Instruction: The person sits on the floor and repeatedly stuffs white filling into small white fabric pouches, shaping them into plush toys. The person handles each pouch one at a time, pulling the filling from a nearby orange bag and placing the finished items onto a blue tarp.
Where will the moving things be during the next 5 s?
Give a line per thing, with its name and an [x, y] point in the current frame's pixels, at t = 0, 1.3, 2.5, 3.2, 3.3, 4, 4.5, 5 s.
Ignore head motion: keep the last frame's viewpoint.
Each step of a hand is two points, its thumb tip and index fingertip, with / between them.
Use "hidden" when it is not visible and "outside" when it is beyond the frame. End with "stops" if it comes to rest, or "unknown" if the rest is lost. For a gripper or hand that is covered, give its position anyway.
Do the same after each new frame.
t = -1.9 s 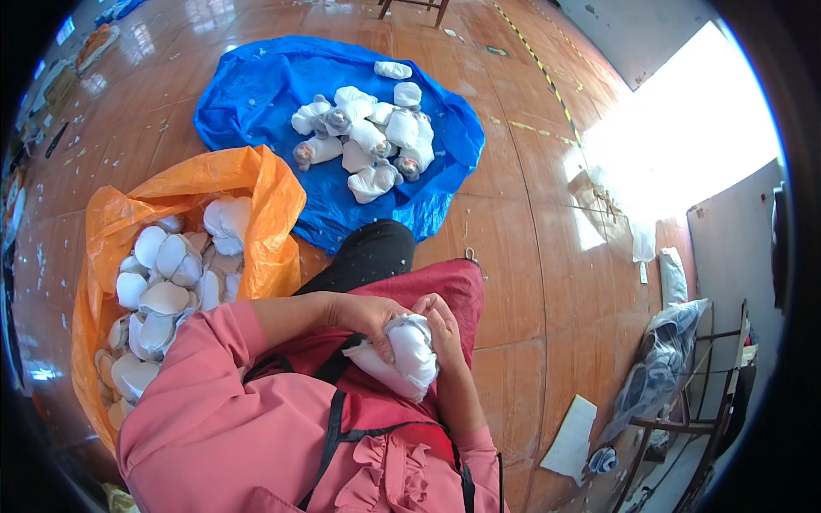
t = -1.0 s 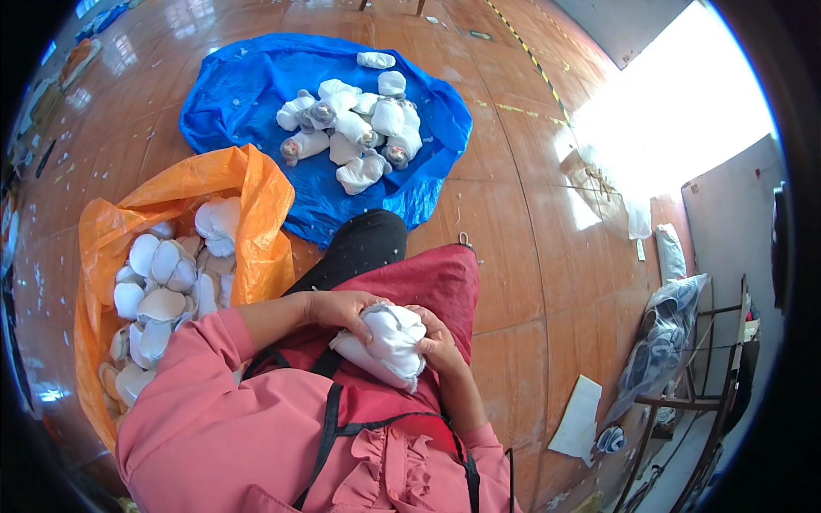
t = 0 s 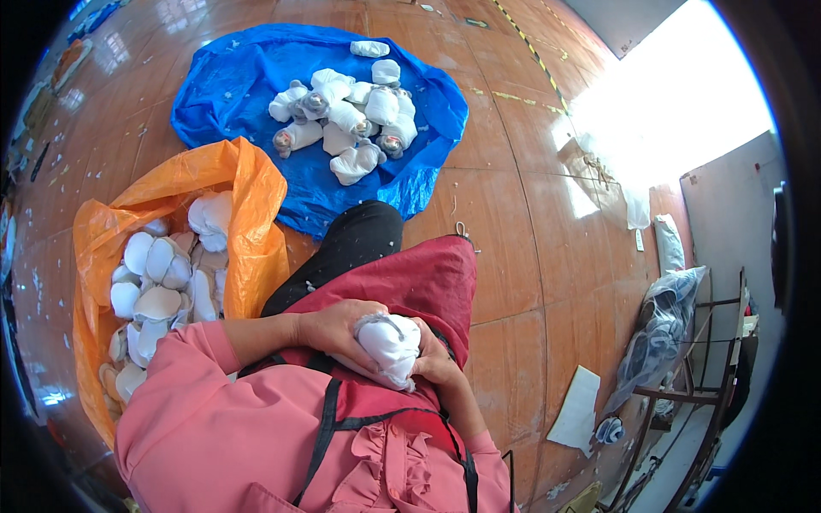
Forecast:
white fabric plush toy shell: [386, 349] [386, 332] [372, 314] [364, 315] stops
left hand: [375, 372]/[388, 336] [385, 332]/[383, 311] [366, 311]/[378, 287] [367, 310]/[363, 287] [366, 311]/[362, 287] [349, 309]/[352, 298] [347, 309]/[354, 300] [360, 319]/[358, 302]
right hand: [405, 377]/[394, 322] [388, 345]/[393, 298] [370, 309]/[384, 293] [366, 310]/[380, 299] [366, 311]/[380, 298] [380, 324]/[380, 309] [375, 327]/[373, 301] [376, 314]/[380, 304]

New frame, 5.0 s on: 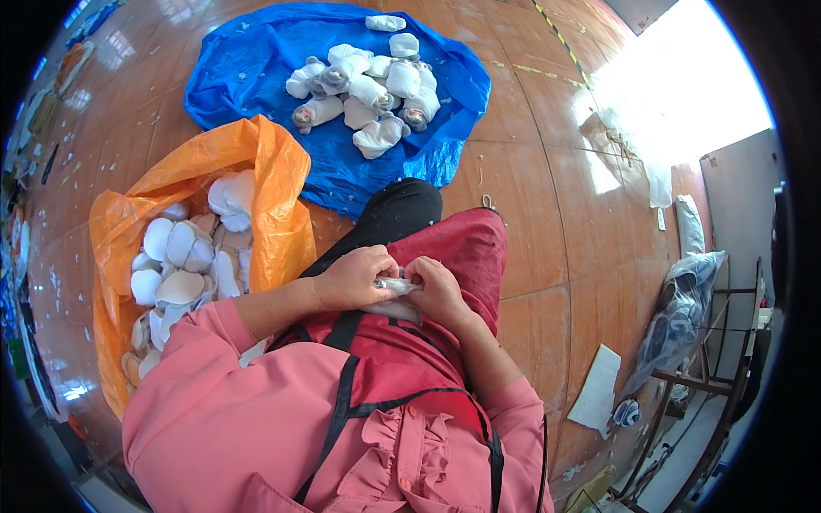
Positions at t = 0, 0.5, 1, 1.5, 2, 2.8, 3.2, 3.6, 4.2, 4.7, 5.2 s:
white fabric plush toy shell: [396, 295] [400, 293] [398, 293] [395, 291] [395, 287] [379, 290] [376, 290] [376, 293] [382, 290] [379, 288] [406, 288]
left hand: [392, 294]/[389, 278] [393, 282]/[393, 270] [389, 283]/[396, 271] [380, 295]/[394, 269] [387, 275]/[390, 261] [392, 268]/[383, 253] [393, 275]/[364, 262] [393, 281]/[368, 276] [389, 255]/[385, 265] [365, 241]/[367, 240] [392, 303]/[400, 283]
right hand: [406, 289]/[411, 279] [406, 282]/[411, 274] [407, 298]/[405, 278] [409, 295]/[402, 273] [402, 286]/[405, 265] [400, 287]/[395, 259] [396, 286]/[403, 258] [395, 287]/[406, 263] [397, 295]/[407, 285] [406, 310]/[420, 301] [422, 302]/[437, 300]

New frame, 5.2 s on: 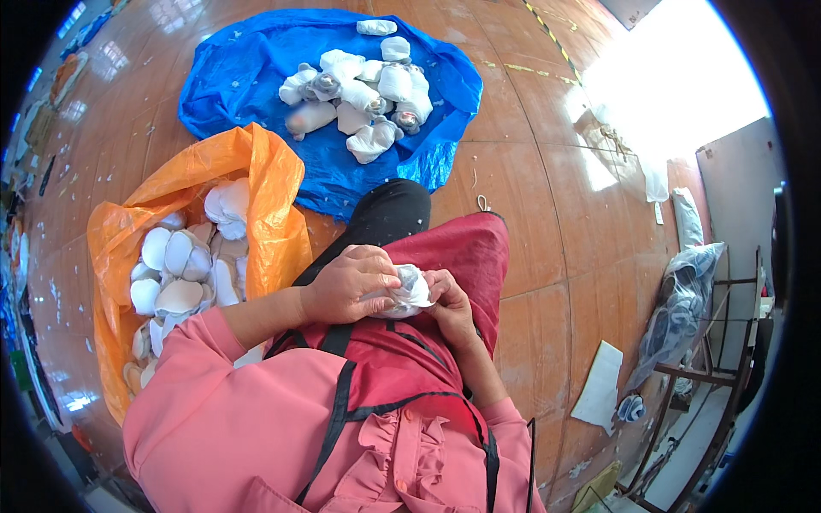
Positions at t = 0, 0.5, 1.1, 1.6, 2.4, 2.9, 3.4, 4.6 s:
white fabric plush toy shell: [402, 291] [408, 284] [400, 289] [401, 285] [408, 285] [416, 279] [413, 319] [406, 328]
left hand: [388, 306]/[395, 286] [395, 303]/[396, 276] [382, 308]/[378, 297] [370, 310]/[378, 290] [394, 328]/[414, 283] [410, 329]/[433, 276] [392, 354]/[415, 331] [389, 355]/[415, 329]
right hand: [419, 304]/[433, 302] [431, 284]/[440, 266] [424, 274]/[425, 270] [432, 290]/[431, 277] [417, 283]/[427, 282] [466, 265]/[456, 259] [418, 274]/[413, 281] [427, 315]/[418, 303]

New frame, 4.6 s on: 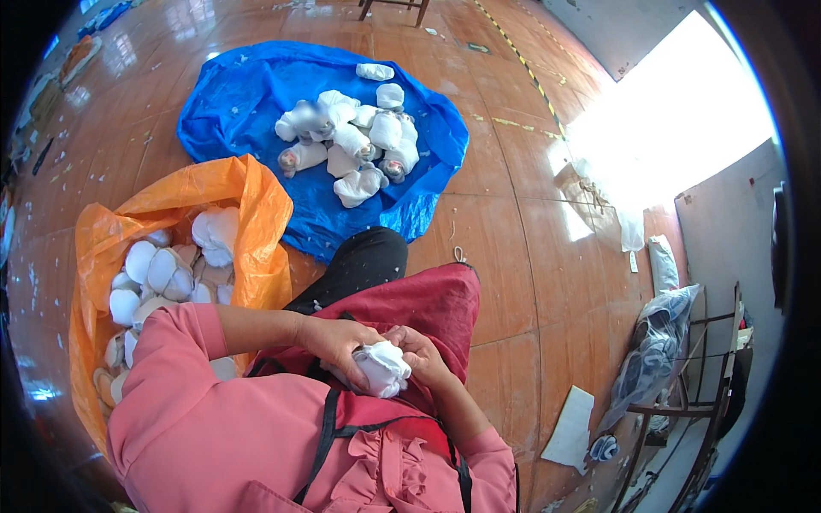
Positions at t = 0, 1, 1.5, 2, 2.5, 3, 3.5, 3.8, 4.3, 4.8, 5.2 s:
white fabric plush toy shell: [380, 368] [374, 362] [383, 364] [378, 358] [368, 333] [364, 332] [361, 331] [357, 331] [361, 334] [366, 331] [368, 333]
left hand: [363, 392]/[388, 370] [361, 382]/[382, 354] [373, 387]/[386, 354] [375, 375]/[383, 344] [361, 341]/[373, 314] [353, 329]/[361, 329] [345, 340]/[353, 333] [353, 330]/[364, 311] [355, 329]/[357, 312] [360, 319]/[360, 311] [361, 327]/[360, 318]
right hand: [400, 358]/[392, 346] [381, 380]/[382, 344] [372, 363]/[376, 344] [389, 372]/[383, 343] [366, 339]/[371, 316] [369, 337]/[371, 317] [360, 341]/[371, 321] [363, 326]/[374, 318] [373, 333]/[374, 321] [385, 328]/[381, 318] [381, 323]/[383, 302]

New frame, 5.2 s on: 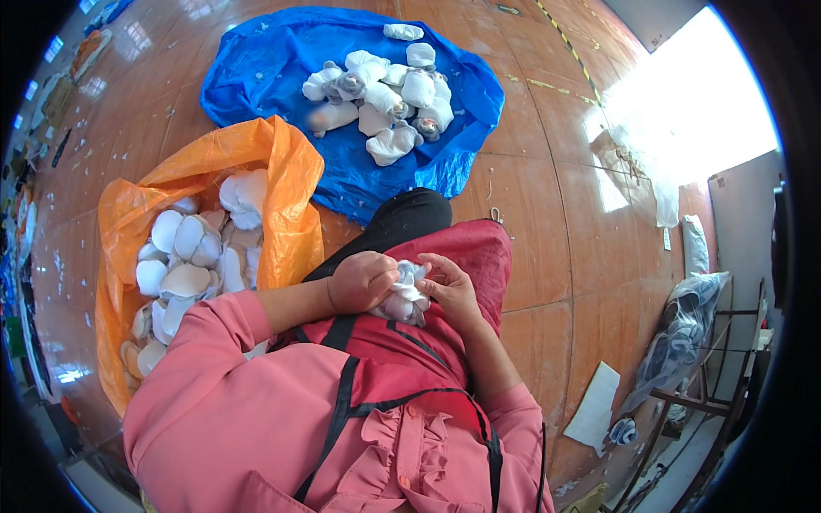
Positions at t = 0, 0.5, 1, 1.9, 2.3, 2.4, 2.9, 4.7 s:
white fabric plush toy shell: [403, 294] [402, 294] [404, 293] [403, 294] [405, 296] [405, 298] [399, 299] [433, 306]
left hand: [396, 287]/[395, 277] [395, 281]/[395, 269] [379, 298]/[400, 291] [395, 280]/[398, 274] [402, 276]/[404, 270] [403, 277]/[405, 271] [397, 283]/[402, 268] [420, 322]/[441, 274]
right hand: [416, 283]/[419, 261] [410, 285]/[411, 272] [428, 273]/[431, 275] [420, 271]/[418, 258] [421, 275]/[413, 262] [420, 277]/[412, 265] [408, 278]/[408, 277] [458, 266]/[461, 265]

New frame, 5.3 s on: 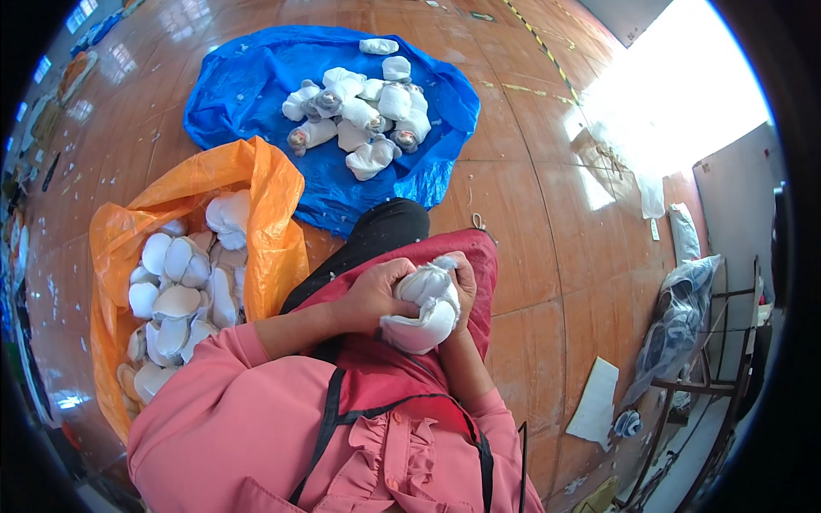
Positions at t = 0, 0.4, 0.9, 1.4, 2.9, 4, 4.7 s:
white fabric plush toy shell: [421, 309] [389, 302] [373, 320] [377, 323] [367, 328] [374, 318] [400, 317]
left hand: [424, 316]/[422, 288] [386, 284]/[388, 266] [387, 306]/[396, 286] [389, 315]/[402, 286] [379, 318]/[374, 302] [393, 291]/[390, 282] [392, 329]/[397, 314]
right hand: [442, 267]/[442, 266] [443, 318]/[425, 247] [388, 329]/[399, 275] [393, 325]/[410, 282] [395, 325]/[383, 288] [383, 302]/[386, 289] [404, 310]/[411, 301]

